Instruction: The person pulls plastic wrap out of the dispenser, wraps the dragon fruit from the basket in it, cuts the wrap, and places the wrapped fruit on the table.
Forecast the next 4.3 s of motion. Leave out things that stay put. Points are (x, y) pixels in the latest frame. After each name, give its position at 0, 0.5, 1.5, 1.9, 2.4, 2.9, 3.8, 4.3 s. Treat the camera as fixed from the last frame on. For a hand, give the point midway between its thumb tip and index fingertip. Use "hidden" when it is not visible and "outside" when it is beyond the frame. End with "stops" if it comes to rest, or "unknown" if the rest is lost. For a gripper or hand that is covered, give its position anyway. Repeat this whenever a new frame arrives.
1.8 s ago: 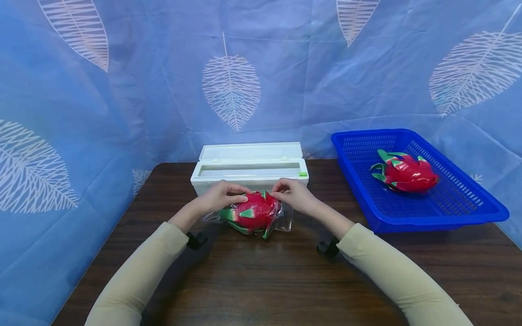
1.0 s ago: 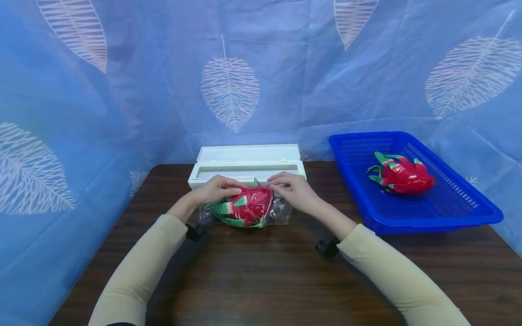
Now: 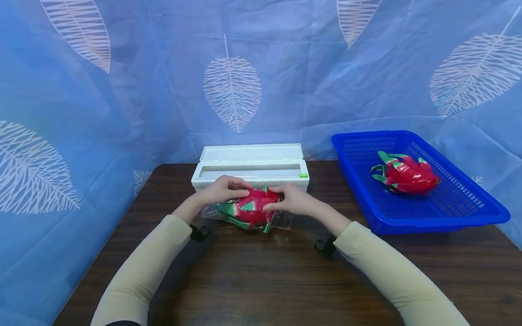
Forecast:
clear plastic wrap sheet: (254, 210) (256, 210) (258, 204) (258, 204) (261, 203) stops
left hand: (256, 190) (243, 207) (244, 203) (245, 199) (257, 204) stops
right hand: (270, 199) (271, 199) (267, 189) (266, 189) (267, 190) (286, 188) (281, 194) (286, 185)

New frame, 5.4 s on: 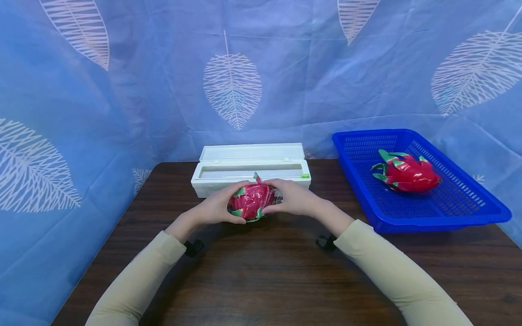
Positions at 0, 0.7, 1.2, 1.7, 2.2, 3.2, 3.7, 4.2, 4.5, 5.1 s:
red dragon fruit: (251, 201) (251, 201) (251, 201) (250, 201) (249, 202) (253, 215) stops
left hand: (255, 203) (249, 201) (248, 202) (250, 201) (250, 202) (250, 208) (250, 208) (250, 207) (250, 207) (249, 179)
right hand: (267, 196) (265, 200) (266, 200) (265, 195) (267, 195) (274, 209) (291, 224) (287, 214) (288, 212) (299, 169)

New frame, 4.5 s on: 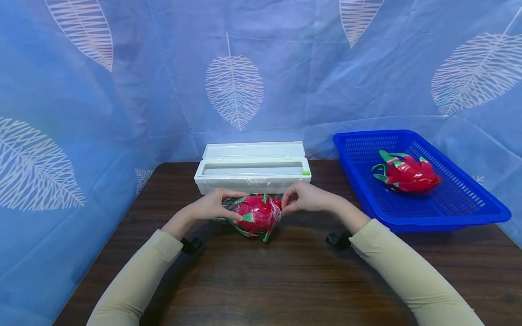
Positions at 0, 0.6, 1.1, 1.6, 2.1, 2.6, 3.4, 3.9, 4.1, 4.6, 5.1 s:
green sliding cutter of the wrap dispenser: (306, 172) (306, 172) (306, 172) (306, 172) (306, 172) (306, 172) (307, 173) (303, 173) (302, 172) (296, 172) (279, 172)
left hand: (252, 207) (251, 179) (276, 164) (286, 166) (303, 169) (311, 171) (313, 174) (309, 174) (307, 174) (301, 173) (284, 174)
right hand: (289, 212) (300, 169) (309, 161) (305, 170) stops

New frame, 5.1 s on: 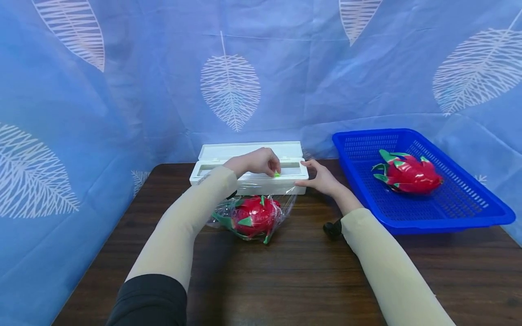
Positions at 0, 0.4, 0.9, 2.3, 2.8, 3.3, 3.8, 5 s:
green sliding cutter of the wrap dispenser: (277, 175) (253, 175) (248, 176) (215, 177) (201, 175) (196, 175) stops
left hand: (283, 175) (259, 176) (255, 177) (221, 177) (207, 177) (207, 177) (211, 182) (227, 205)
right hand: (305, 172) (304, 172) (305, 173) (305, 173) (305, 172) (305, 172) (304, 173) (289, 189)

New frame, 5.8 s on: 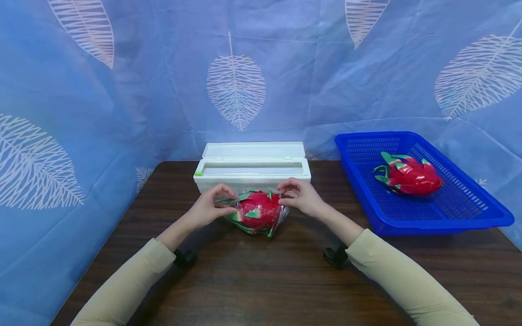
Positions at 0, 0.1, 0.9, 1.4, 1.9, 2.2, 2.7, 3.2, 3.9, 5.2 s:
left hand: (241, 204) (241, 205) (243, 203) (236, 192) (246, 191) (245, 189) (251, 191) (253, 199) (258, 200) (264, 201)
right hand: (284, 195) (286, 196) (283, 200) (285, 199) (275, 199) (272, 201) (276, 202) (277, 199) (271, 200) (287, 182)

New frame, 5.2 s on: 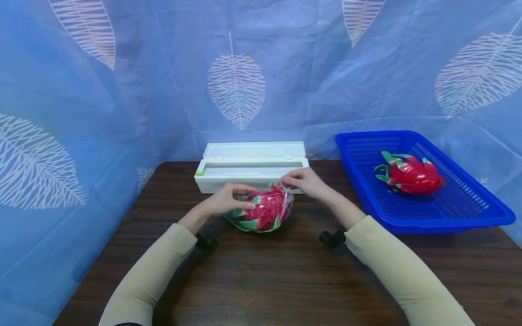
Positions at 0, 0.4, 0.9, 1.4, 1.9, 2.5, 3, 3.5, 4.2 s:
left hand: (264, 200) (264, 200) (264, 199) (264, 199) (263, 198) (263, 195) (239, 192) (253, 204) (253, 201)
right hand: (287, 181) (287, 184) (287, 189) (282, 187) (289, 178) (282, 195) (282, 194) stops

